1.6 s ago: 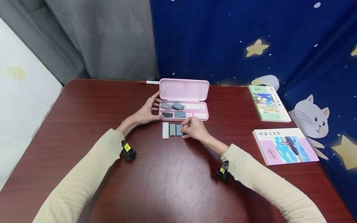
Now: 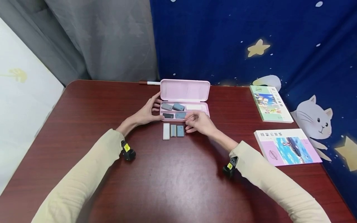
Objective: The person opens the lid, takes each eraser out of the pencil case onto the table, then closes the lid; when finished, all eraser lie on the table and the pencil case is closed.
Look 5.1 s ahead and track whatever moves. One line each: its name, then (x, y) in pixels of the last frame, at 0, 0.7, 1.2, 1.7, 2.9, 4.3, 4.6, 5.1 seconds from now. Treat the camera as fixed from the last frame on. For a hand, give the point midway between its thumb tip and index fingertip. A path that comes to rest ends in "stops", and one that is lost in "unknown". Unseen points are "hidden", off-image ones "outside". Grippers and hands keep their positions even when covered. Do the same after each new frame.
blue eraser: (180, 115) (180, 115) (180, 115) (178, 116) (179, 115) (191, 119) (191, 124) (187, 131)
right hand: (182, 121) (179, 109) (176, 112) (174, 114) (175, 113) (186, 115) (186, 121) (184, 127)

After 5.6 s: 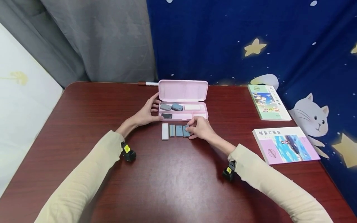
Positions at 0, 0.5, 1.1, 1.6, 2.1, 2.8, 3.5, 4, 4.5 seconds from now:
right hand: (183, 128) (184, 128) (184, 128) (184, 128) (184, 128) (184, 126) (183, 128) (184, 120) (179, 110)

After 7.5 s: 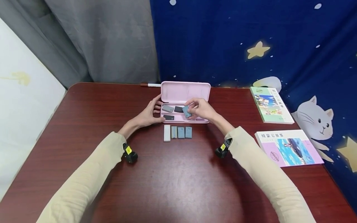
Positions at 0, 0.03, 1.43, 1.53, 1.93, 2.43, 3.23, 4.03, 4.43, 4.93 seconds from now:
blue eraser: (187, 112) (187, 112) (197, 130) stops
right hand: (184, 108) (184, 108) (195, 127) (195, 128) (195, 129) (194, 129) (193, 130) (195, 129) (196, 125) (190, 108)

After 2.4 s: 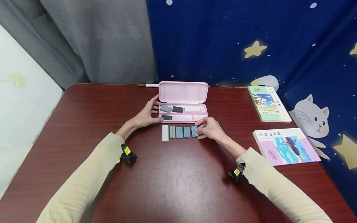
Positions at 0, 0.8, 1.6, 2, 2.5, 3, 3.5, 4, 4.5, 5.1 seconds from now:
right hand: (192, 129) (192, 130) (193, 129) (194, 125) (188, 108) (187, 106) (186, 107) (186, 107) (188, 102) (194, 105)

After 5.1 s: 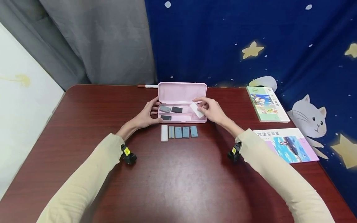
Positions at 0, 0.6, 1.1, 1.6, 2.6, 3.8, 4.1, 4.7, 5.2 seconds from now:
white eraser: (196, 110) (201, 127) (202, 131) (202, 131) (202, 130) (202, 128) (199, 130) stops
right hand: (192, 105) (199, 124) (199, 128) (199, 129) (200, 127) (201, 126) (203, 123) (190, 110) (168, 110)

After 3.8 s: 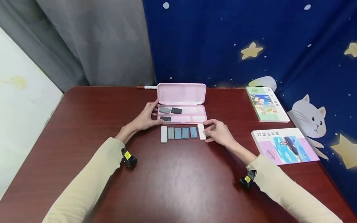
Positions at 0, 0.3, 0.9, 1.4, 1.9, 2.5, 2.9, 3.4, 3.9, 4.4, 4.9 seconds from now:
black eraser: (166, 119) (166, 119) (166, 119) (166, 119) (166, 119) (165, 119) (164, 117) (173, 112) (183, 114) (186, 121) (180, 142)
right hand: (201, 128) (203, 124) (190, 112) (168, 112) (161, 117) (159, 117) (159, 116) (169, 109) (179, 109) (182, 118) (177, 138)

